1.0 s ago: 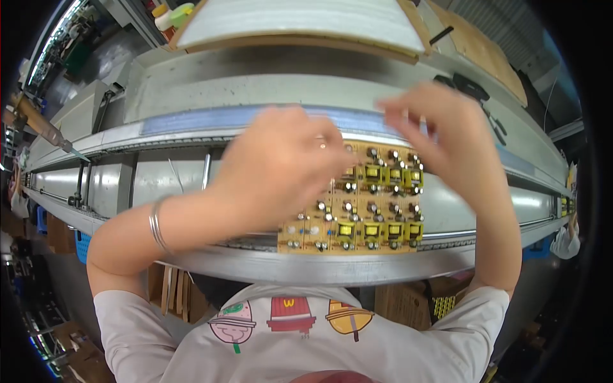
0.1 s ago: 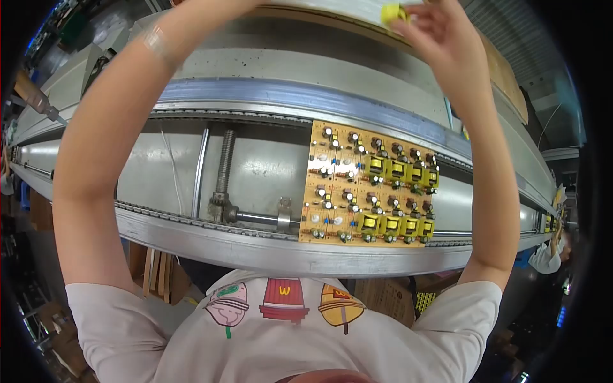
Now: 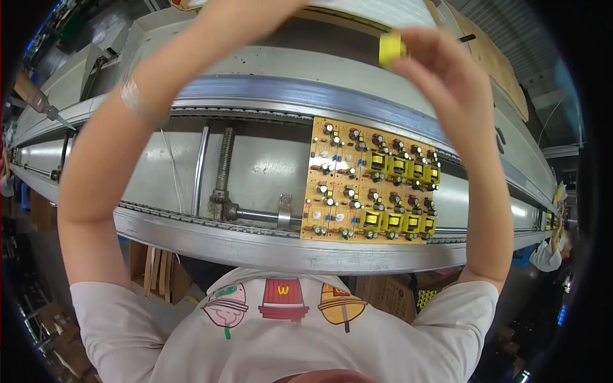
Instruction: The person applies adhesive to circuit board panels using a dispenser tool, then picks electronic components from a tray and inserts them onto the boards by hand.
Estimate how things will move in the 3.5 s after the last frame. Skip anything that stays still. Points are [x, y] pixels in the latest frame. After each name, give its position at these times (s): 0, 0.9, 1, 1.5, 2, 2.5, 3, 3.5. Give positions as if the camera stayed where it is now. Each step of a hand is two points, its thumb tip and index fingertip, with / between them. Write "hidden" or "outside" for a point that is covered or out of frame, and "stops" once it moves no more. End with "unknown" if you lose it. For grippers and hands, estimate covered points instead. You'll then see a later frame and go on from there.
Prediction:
small yellow transformer: [391, 50] [346, 154] [344, 155] [346, 157] [355, 161] stops
small yellow transformer: hidden [318, 149] [318, 149] [324, 153] [330, 156] stops
small yellow transformer: hidden hidden hidden hidden hidden hidden [299, 166] [326, 213]
small yellow transformer: hidden hidden hidden hidden hidden outside [369, 159] [354, 218]
left hand: outside [327, 158]/[328, 146] [310, 157]/[311, 146] [313, 162]/[322, 152] outside outside [282, 173]/[299, 144] [311, 218]/[316, 204]
right hand: [400, 63]/[394, 34] [362, 166]/[359, 149] [346, 163]/[341, 146] [356, 163]/[350, 148] outside outside [367, 168]/[370, 137] [357, 227]/[362, 210]

